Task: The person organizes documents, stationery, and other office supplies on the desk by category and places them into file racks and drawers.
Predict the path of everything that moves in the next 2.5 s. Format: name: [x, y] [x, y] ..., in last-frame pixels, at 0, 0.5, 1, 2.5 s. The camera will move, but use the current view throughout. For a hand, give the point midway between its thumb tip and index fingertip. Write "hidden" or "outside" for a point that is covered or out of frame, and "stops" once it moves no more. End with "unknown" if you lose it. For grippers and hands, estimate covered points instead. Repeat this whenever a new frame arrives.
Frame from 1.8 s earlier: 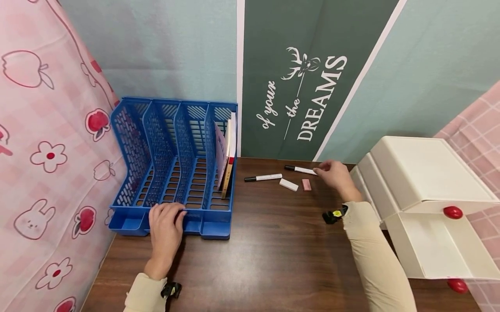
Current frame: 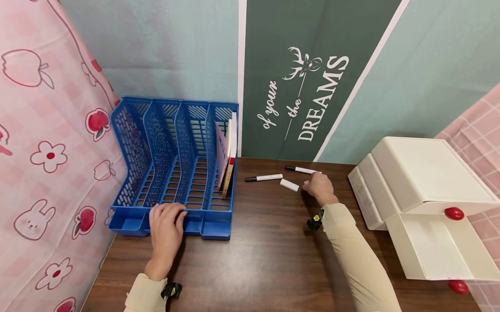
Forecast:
pink eraser: [306, 184] [307, 184] [309, 184] [355, 205]
right hand: [314, 187] [318, 186] [318, 186] [363, 210]

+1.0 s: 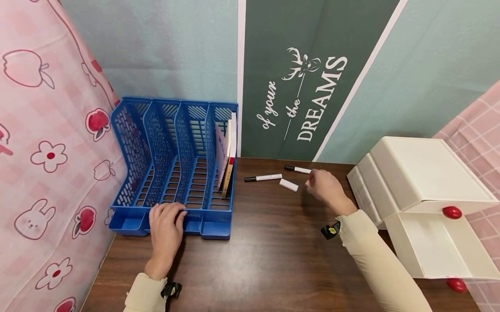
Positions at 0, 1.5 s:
pink eraser: [308, 184] [354, 204]
right hand: [317, 186] [362, 209]

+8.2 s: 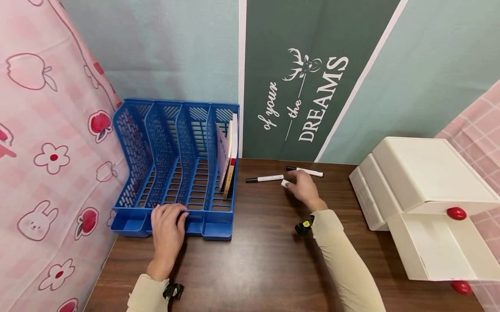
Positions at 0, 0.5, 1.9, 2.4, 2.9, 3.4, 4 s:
white eraser: [287, 185] [287, 184] [315, 184] [332, 189] [360, 191] [381, 198] [406, 217]
right hand: [293, 179] [292, 185] [321, 184] [337, 189] [366, 191] [387, 198] [412, 219]

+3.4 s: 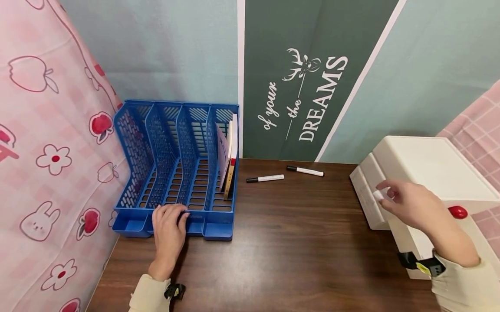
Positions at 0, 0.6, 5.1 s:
white eraser: [380, 197] [405, 216] [428, 258]
right hand: [387, 197] [412, 218] [446, 240]

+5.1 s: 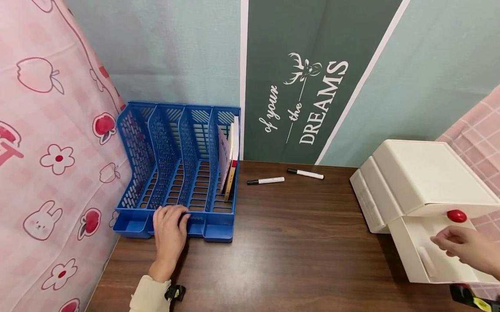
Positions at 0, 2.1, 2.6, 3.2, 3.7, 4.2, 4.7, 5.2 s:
cream drawer with red knob: [441, 249] [441, 249] [441, 249] [441, 249] [441, 247] [440, 238] [435, 230] [431, 225]
right hand: [446, 243] outside unknown

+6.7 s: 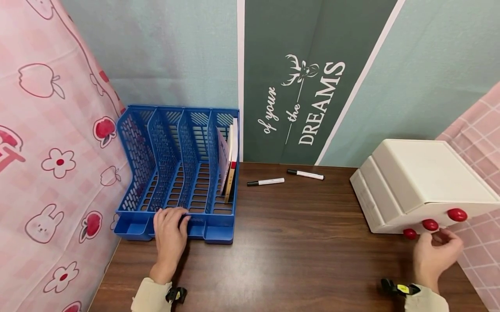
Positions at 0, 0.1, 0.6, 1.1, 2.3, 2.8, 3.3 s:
right hand: [450, 235] [445, 236] [425, 234] [423, 235] [425, 231] [430, 237] [433, 249]

